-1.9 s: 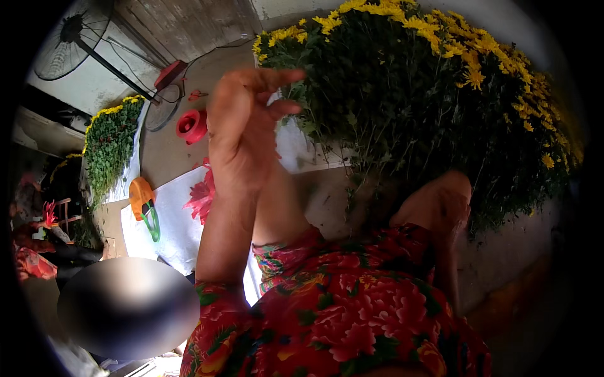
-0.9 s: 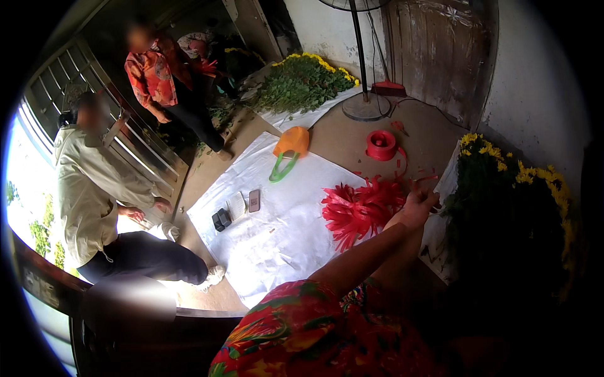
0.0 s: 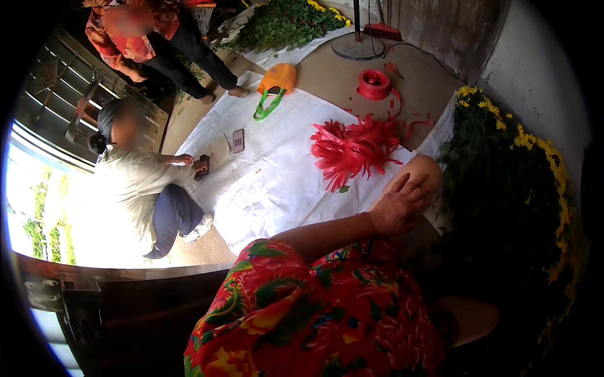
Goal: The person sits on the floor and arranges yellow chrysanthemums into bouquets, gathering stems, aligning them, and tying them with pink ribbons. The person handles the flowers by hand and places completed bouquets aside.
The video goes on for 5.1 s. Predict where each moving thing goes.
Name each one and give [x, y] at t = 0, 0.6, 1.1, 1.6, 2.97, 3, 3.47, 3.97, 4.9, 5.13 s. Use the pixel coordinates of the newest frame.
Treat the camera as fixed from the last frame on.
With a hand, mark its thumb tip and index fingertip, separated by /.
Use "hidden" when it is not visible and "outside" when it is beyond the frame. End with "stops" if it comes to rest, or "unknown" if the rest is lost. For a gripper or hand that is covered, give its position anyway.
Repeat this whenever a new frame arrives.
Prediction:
left hand: [412, 223]/[432, 199] [418, 238]/[437, 220] [423, 241]/[442, 228] [425, 245]/[444, 236] [415, 237]/[424, 228] [415, 237]/[424, 228] [409, 232]/[423, 221] [406, 197]/[409, 177] [329, 128]/[329, 124] [361, 123]/[365, 119]
right hand: [518, 344]/[527, 344] [491, 308]/[498, 305] [492, 305]/[500, 303] [492, 311]/[497, 309] [493, 310]/[499, 307] [493, 310]/[499, 307] [492, 309]/[498, 306] [488, 308]/[496, 307] [486, 311]/[492, 309] [488, 315]/[496, 313]

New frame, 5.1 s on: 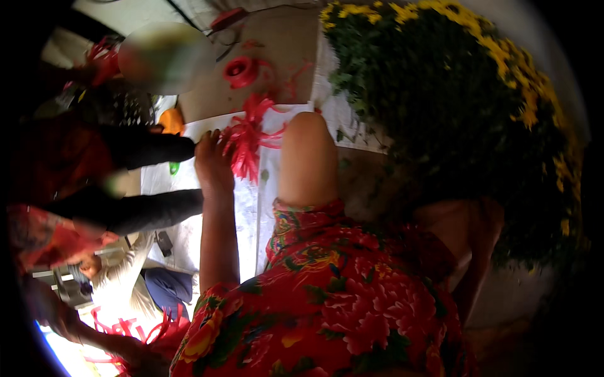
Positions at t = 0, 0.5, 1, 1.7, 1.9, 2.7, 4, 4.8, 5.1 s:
left hand: [208, 136]/[214, 126] [399, 39]/[392, 33] [427, 72]/[430, 57] [416, 74]/[416, 62] [417, 74]/[417, 62] [417, 75]/[418, 62] [388, 82]/[389, 68] [387, 68]/[386, 54] [382, 62]/[381, 48]
right hand: [478, 208]/[486, 201] [431, 140]/[432, 128] [398, 133]/[396, 125] [401, 125]/[401, 122] [403, 130]/[403, 127] [407, 133]/[406, 129] [401, 135]/[399, 133] [345, 98]/[343, 101] [324, 68]/[328, 65]

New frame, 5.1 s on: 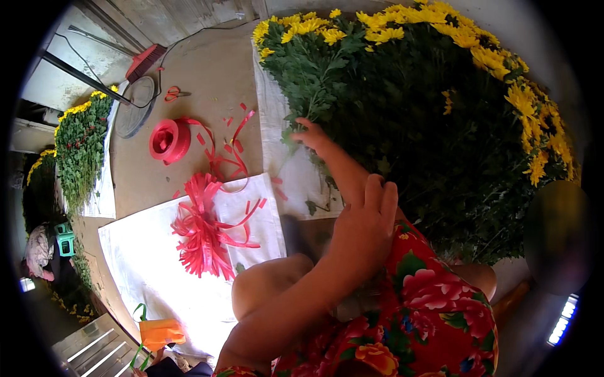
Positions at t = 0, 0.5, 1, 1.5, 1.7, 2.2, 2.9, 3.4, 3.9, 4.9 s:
bunch of yellow chrysanthemums: hidden [338, 83] [333, 86] [355, 71] [403, 67] [350, 102] [280, 80] [337, 96] [192, 151] [362, 114]
left hand: [389, 220]/[390, 186] [394, 235]/[395, 199] [392, 237]/[396, 206] [398, 211]/[386, 177] [385, 175]/[346, 139] [400, 168]/[379, 121] [339, 130]/[339, 118] [356, 134]/[351, 116] [204, 129]/[239, 120] [358, 160]/[354, 144]
right hand: [293, 137]/[298, 121] [346, 134]/[353, 114] [334, 135]/[352, 116] [364, 130]/[366, 119] [390, 142]/[395, 129] [367, 184]/[377, 160] [416, 163]/[426, 144] [408, 145]/[408, 123] [538, 178]/[541, 173] [376, 184]/[378, 160]

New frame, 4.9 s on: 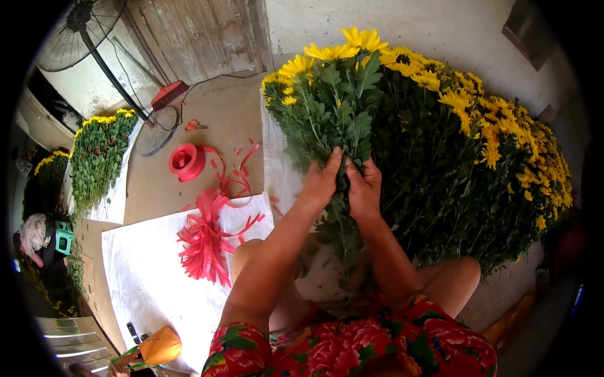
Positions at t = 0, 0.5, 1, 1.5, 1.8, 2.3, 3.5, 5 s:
bunch of yellow chrysanthemums: [335, 123] [328, 132] [312, 132] [258, 151] [267, 152] [283, 141] [290, 137] [270, 140]
left hand: [334, 149]/[334, 150] [327, 153]/[327, 154] [317, 153]/[322, 154] [270, 157]/[273, 156] [281, 158]/[287, 161] [294, 151]/[297, 151] [301, 146]/[302, 148] [268, 147]/[276, 150]
right hand: [346, 162]/[346, 147] [343, 172]/[347, 153] [333, 184]/[334, 156] [308, 173]/[311, 168] [318, 176]/[327, 164] [362, 176]/[370, 170] [340, 209]/[342, 195] [376, 191]/[379, 179]

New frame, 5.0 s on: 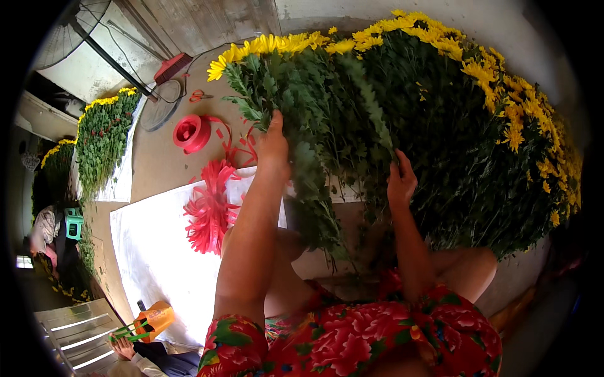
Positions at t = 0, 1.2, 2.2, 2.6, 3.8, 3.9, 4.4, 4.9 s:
bunch of yellow chrysanthemums: [278, 106] [284, 115] [276, 109] [280, 99] [275, 96] [270, 97] [269, 98] [279, 103]
leafy yellow chrysanthemum stem: hidden hidden [360, 79] [414, 80] [376, 87] [360, 86] [321, 99] hidden
left hand: [276, 113]/[285, 116] [296, 123]/[297, 123] [281, 114]/[284, 112] [288, 106]/[294, 104] [275, 101]/[277, 97] [276, 101]/[275, 96] [278, 104]/[283, 102] [284, 105]/[289, 103]
right hand: [394, 165]/[398, 153] [360, 129]/[367, 118] [366, 112]/[371, 108] [389, 106]/[387, 98] [386, 108]/[392, 96] [376, 124]/[382, 110] [351, 165]/[360, 150] [331, 200]/[331, 186]

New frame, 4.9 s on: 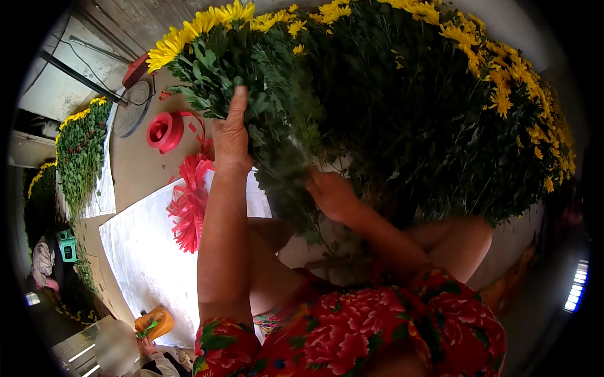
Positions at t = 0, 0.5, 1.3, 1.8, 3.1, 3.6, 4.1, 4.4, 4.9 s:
bunch of yellow chrysanthemums: [236, 90] [257, 98] [257, 104] [269, 96] [292, 88] [288, 85] [319, 77] [296, 77] [280, 76]
leafy yellow chrysanthemum stem: hidden hidden hidden hidden hidden [454, 99] [445, 77] [347, 73] [305, 77]
left hand: [240, 91]/[248, 88] [271, 106]/[266, 98] [257, 101]/[267, 99] [270, 93]/[280, 91] [314, 116]/[308, 92] [298, 91]/[299, 87] [341, 92]/[334, 81] [318, 92]/[332, 100] [300, 96]/[314, 101]
right hand: [307, 185]/[306, 170] [291, 134]/[290, 130] [351, 104]/[361, 94] [458, 133]/[467, 133] [328, 123]/[330, 94] [441, 116]/[449, 119] [439, 122]/[455, 106] [365, 137]/[376, 115] [323, 127]/[328, 109]

